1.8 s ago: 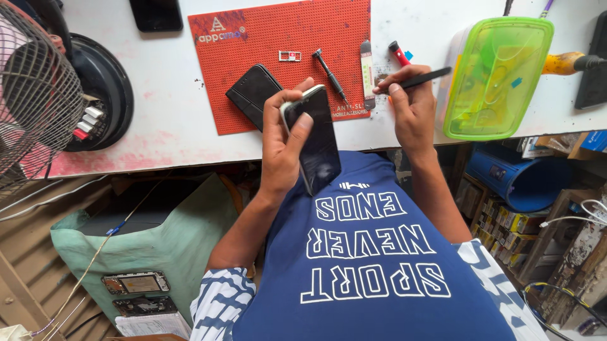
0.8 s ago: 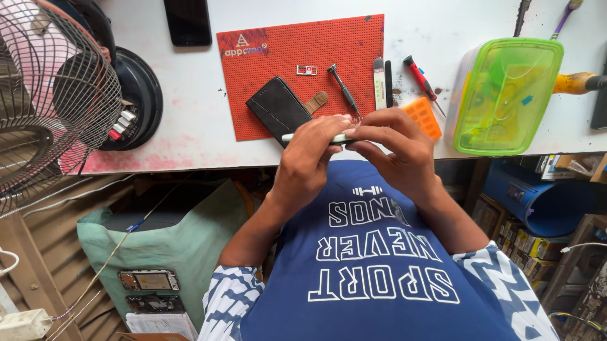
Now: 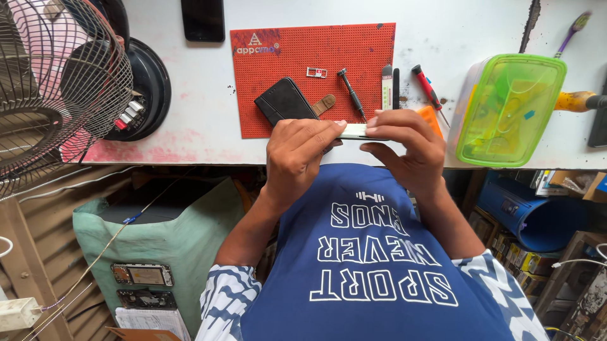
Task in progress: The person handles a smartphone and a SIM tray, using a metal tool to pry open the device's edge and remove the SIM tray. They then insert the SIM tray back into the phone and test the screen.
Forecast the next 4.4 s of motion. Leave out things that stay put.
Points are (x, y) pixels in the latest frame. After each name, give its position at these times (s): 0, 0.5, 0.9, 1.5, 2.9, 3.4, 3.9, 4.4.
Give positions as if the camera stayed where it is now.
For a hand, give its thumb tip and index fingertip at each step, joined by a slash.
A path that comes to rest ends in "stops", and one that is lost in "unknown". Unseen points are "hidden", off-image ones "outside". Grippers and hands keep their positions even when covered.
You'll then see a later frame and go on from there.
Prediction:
pale green smartphone: (347, 133) (341, 134) (333, 132) (343, 134) (333, 114) (287, 162) (224, 93) (217, 96)
SIM tray: (317, 72) (317, 72) (317, 72) (317, 72) (317, 72) (317, 72) (301, 80) (313, 81)
left hand: (331, 137)/(341, 122) (319, 144)/(326, 130) (317, 148)/(319, 139) (312, 135)/(316, 125) (294, 107)/(310, 108) (239, 127)/(273, 149) (195, 142)/(211, 118) (242, 142)/(218, 117)
right hand: (362, 146)/(373, 131) (370, 158)/(384, 153) (376, 138)/(395, 130) (384, 124)/(399, 121) (365, 130)/(349, 119) (313, 148)/(301, 136) (313, 76)/(295, 71) (314, 76)/(310, 73)

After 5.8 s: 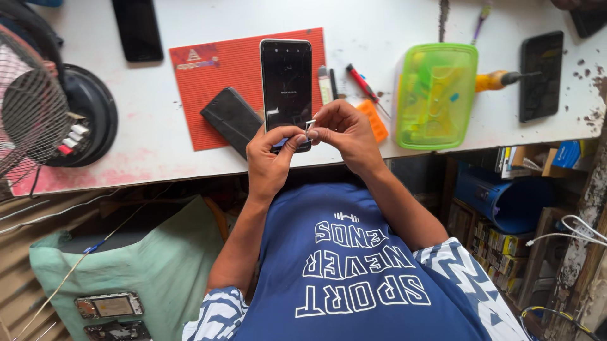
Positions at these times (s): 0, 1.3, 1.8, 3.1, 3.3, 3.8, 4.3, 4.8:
pale green smartphone: (286, 93) (569, 142) outside outside outside (592, 138) (569, 131) (569, 131)
SIM tray: (309, 128) outside outside outside hidden hidden hidden hidden
left hand: (303, 137)/(302, 134) (602, 167)/(561, 146) outside outside outside outside/(585, 130) (595, 145)/(564, 126) (595, 145)/(569, 127)
right hand: (312, 132)/(317, 119) outside outside outside outside outside outside outside

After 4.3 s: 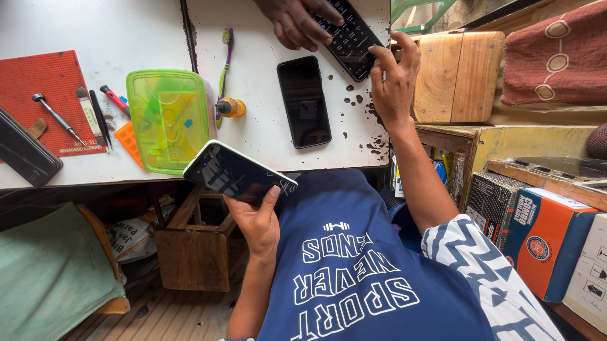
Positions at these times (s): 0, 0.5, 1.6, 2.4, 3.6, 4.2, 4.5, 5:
pale green smartphone: (240, 175) (242, 176) (242, 179) (209, 194) (220, 188) (197, 211) (178, 229) (62, 199)
left hand: (277, 189)/(239, 170) (279, 190)/(245, 171) (279, 196)/(248, 177) (249, 202)/(207, 186) (254, 206)/(226, 187) (222, 229)/(189, 213) (142, 248)/(132, 233) (32, 224)/(49, 205)
right hand: (380, 64)/(374, 54) (328, 170)/(321, 159) (301, 203)/(291, 184) (335, 35)/(335, 12) (283, 211)/(271, 199) (258, 219)/(245, 201) (215, 207)/(207, 196) (84, 176)/(87, 148)

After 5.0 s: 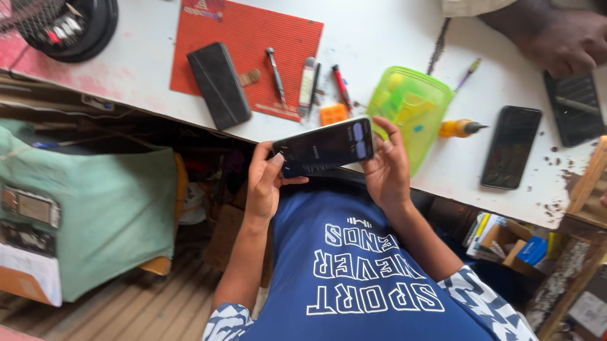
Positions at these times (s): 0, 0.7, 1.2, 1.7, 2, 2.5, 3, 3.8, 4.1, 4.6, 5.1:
pale green smartphone: (322, 148) (239, 72) (219, 43) (217, 21) (220, 21) (222, 23) (228, 29) (223, 26) (223, 22) (223, 24) (213, 19)
left hand: (281, 156)/(286, 144) (204, 77)/(235, 72) (175, 40)/(212, 40) (164, 17)/(216, 22) (168, 19)/(218, 25) (168, 17)/(219, 26) (212, 54)/(217, 27) (195, 27)/(217, 23) (176, 12)/(217, 26) (177, 14)/(217, 28) (188, 23)/(209, 12)
right hand: (385, 143)/(376, 117) (264, 50)/(263, 36) (229, 57)/(234, 44) (208, 67)/(240, 21) (210, 67)/(242, 20) (216, 70)/(247, 25) (216, 71)/(245, 26) (232, 59)/(248, 28) (217, 67)/(247, 23) (217, 68)/(248, 25) (214, 63)/(235, 22)

